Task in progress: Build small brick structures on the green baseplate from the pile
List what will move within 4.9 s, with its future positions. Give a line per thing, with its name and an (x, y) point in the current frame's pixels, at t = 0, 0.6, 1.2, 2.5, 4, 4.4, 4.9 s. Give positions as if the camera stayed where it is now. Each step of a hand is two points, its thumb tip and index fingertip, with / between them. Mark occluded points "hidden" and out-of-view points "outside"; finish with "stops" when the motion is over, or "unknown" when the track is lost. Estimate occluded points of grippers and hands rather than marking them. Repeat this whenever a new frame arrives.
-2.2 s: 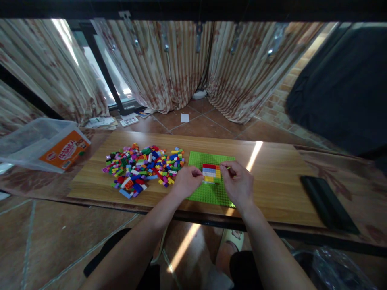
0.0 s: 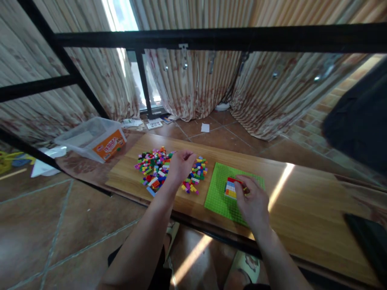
small lavender brick: hidden hidden hidden hidden hidden (201, 186) (220, 181)
small dark green brick: hidden hidden hidden hidden hidden (195, 187) (198, 179)
left hand: (196, 156)/(197, 160) (146, 193)/(138, 183) (167, 193)/(161, 191) (173, 158)/(174, 154) (215, 178)/(212, 181) (204, 179)/(202, 183) (204, 171)/(205, 176)
right hand: (237, 183)/(234, 178) (187, 192)/(192, 183) (184, 188)/(184, 187) (188, 191)/(183, 192) (206, 183)/(206, 173) (199, 186)/(203, 176) (219, 183)/(218, 179)

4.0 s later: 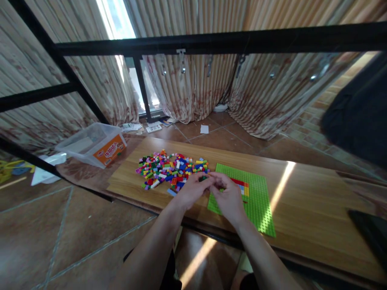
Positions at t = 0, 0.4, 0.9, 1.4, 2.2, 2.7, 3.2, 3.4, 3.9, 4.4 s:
small lavender brick: hidden (203, 188) (222, 181) (253, 182) (235, 178) stops
small dark green brick: hidden (196, 189) (199, 180) hidden hidden hidden hidden hidden (225, 179) (234, 182)
small dark green brick: hidden hidden (197, 184) hidden hidden hidden hidden hidden (222, 183) hidden
left hand: (218, 179)/(214, 182) (206, 180)/(204, 184) (206, 172)/(207, 177) (227, 182)/(226, 189) (229, 177)/(229, 185) (231, 177)/(232, 186) (232, 178)/(234, 186) (232, 178)/(233, 187) (223, 173)/(229, 177) (235, 181)/(234, 181)
right hand: (209, 184)/(208, 175) (201, 188)/(205, 177) (221, 184)/(221, 179) (254, 183)/(250, 178) (238, 179)/(232, 175) (236, 179)/(230, 173) (235, 178)/(227, 177) (235, 178)/(227, 177) (237, 180)/(232, 174) (230, 186)/(228, 177)

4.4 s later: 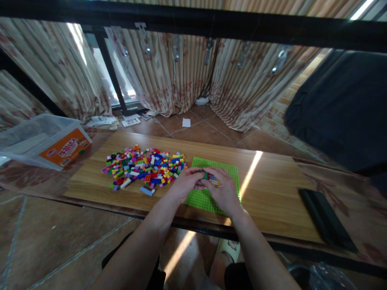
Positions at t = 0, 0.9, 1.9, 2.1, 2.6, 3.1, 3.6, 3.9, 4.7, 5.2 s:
small dark green brick: (206, 176) (213, 173) stops
small dark green brick: hidden hidden hidden hidden hidden hidden (199, 173) (202, 174) (225, 175) (209, 178)
left hand: (208, 174)/(208, 174) (206, 175)/(207, 176) (205, 175)/(208, 175) (206, 175)/(208, 174) (206, 176)/(208, 174) (207, 178)/(209, 177) (198, 174)/(204, 169) (204, 174)/(206, 170) (202, 174)/(204, 170) (200, 178)/(205, 175)
right hand: (203, 179)/(201, 170) (217, 171)/(213, 169) (217, 172)/(213, 171) (217, 172)/(213, 171) (216, 171)/(214, 172) (215, 171)/(213, 172) (227, 166)/(224, 164) (204, 181)/(206, 168) (224, 178)/(226, 173) (206, 181)/(208, 177)

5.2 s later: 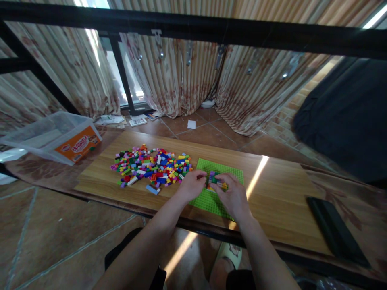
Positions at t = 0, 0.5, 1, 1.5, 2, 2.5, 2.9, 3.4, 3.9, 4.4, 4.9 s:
left hand: (205, 179)/(210, 177) (206, 182)/(212, 180) (209, 180)/(213, 182) (209, 180)/(212, 180) (209, 180)/(212, 182) (209, 180)/(211, 186) (203, 177)/(206, 178) (152, 160)/(156, 158) (160, 155)/(159, 152) (164, 157)/(163, 154) (172, 156)/(173, 153)
right hand: (211, 183)/(214, 179) (218, 179)/(216, 179) (214, 180)/(213, 182) (215, 181)/(213, 179) (214, 181)/(212, 179) (214, 181)/(211, 180) (215, 178)/(213, 176) (205, 181)/(203, 179) (202, 181)/(200, 180) (195, 189)/(192, 189) (205, 185)/(200, 184)

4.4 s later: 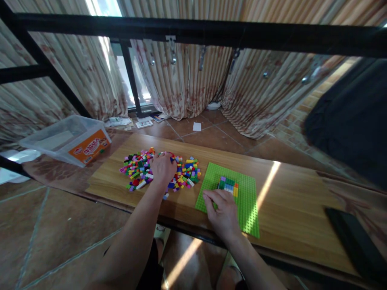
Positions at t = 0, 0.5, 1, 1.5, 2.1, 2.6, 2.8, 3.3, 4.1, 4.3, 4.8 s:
small blue brick: (172, 160) (177, 158) (231, 183) (236, 185) (228, 185) (228, 186) (228, 186) (227, 187) stops
left hand: (173, 161)/(171, 158) (181, 160)/(181, 157) (231, 185)/(233, 180) (218, 179)/(222, 176) (220, 182)/(224, 180) (220, 182)/(224, 180) (219, 183)/(224, 180) (220, 183)/(224, 181) (224, 185)/(223, 179) (223, 184)/(223, 179) (216, 180)/(219, 177)
right hand: (206, 196)/(202, 195) (216, 192)/(211, 190) (236, 185)/(232, 181) (238, 188)/(235, 185) (233, 187)/(230, 184) (229, 189)/(231, 188) (224, 189)/(229, 190) (231, 189)/(229, 187) (229, 189)/(226, 187) (229, 189)/(226, 187) (239, 183)/(238, 180)

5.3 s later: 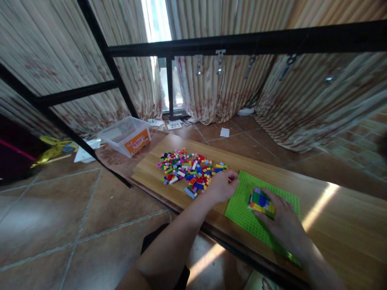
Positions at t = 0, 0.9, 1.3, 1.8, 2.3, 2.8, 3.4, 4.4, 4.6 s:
long green brick: hidden (173, 159) (173, 155) (257, 186) (276, 195) (275, 200) (274, 200) (275, 199) (274, 203)
left hand: (237, 181)/(239, 179) (174, 163)/(175, 160) (174, 157)/(174, 156) (254, 188)/(255, 183) (267, 195)/(274, 189) (260, 191)/(261, 189) (268, 197)/(261, 189) (268, 197)/(261, 190) (262, 188)/(259, 186)
right hand: (256, 208)/(261, 190) (268, 201)/(273, 187) (277, 198)/(279, 190) (290, 198)/(285, 192) (286, 202)/(283, 196) (280, 204)/(275, 200) (278, 203)/(274, 199) (278, 202)/(277, 199) (307, 197)/(301, 196)

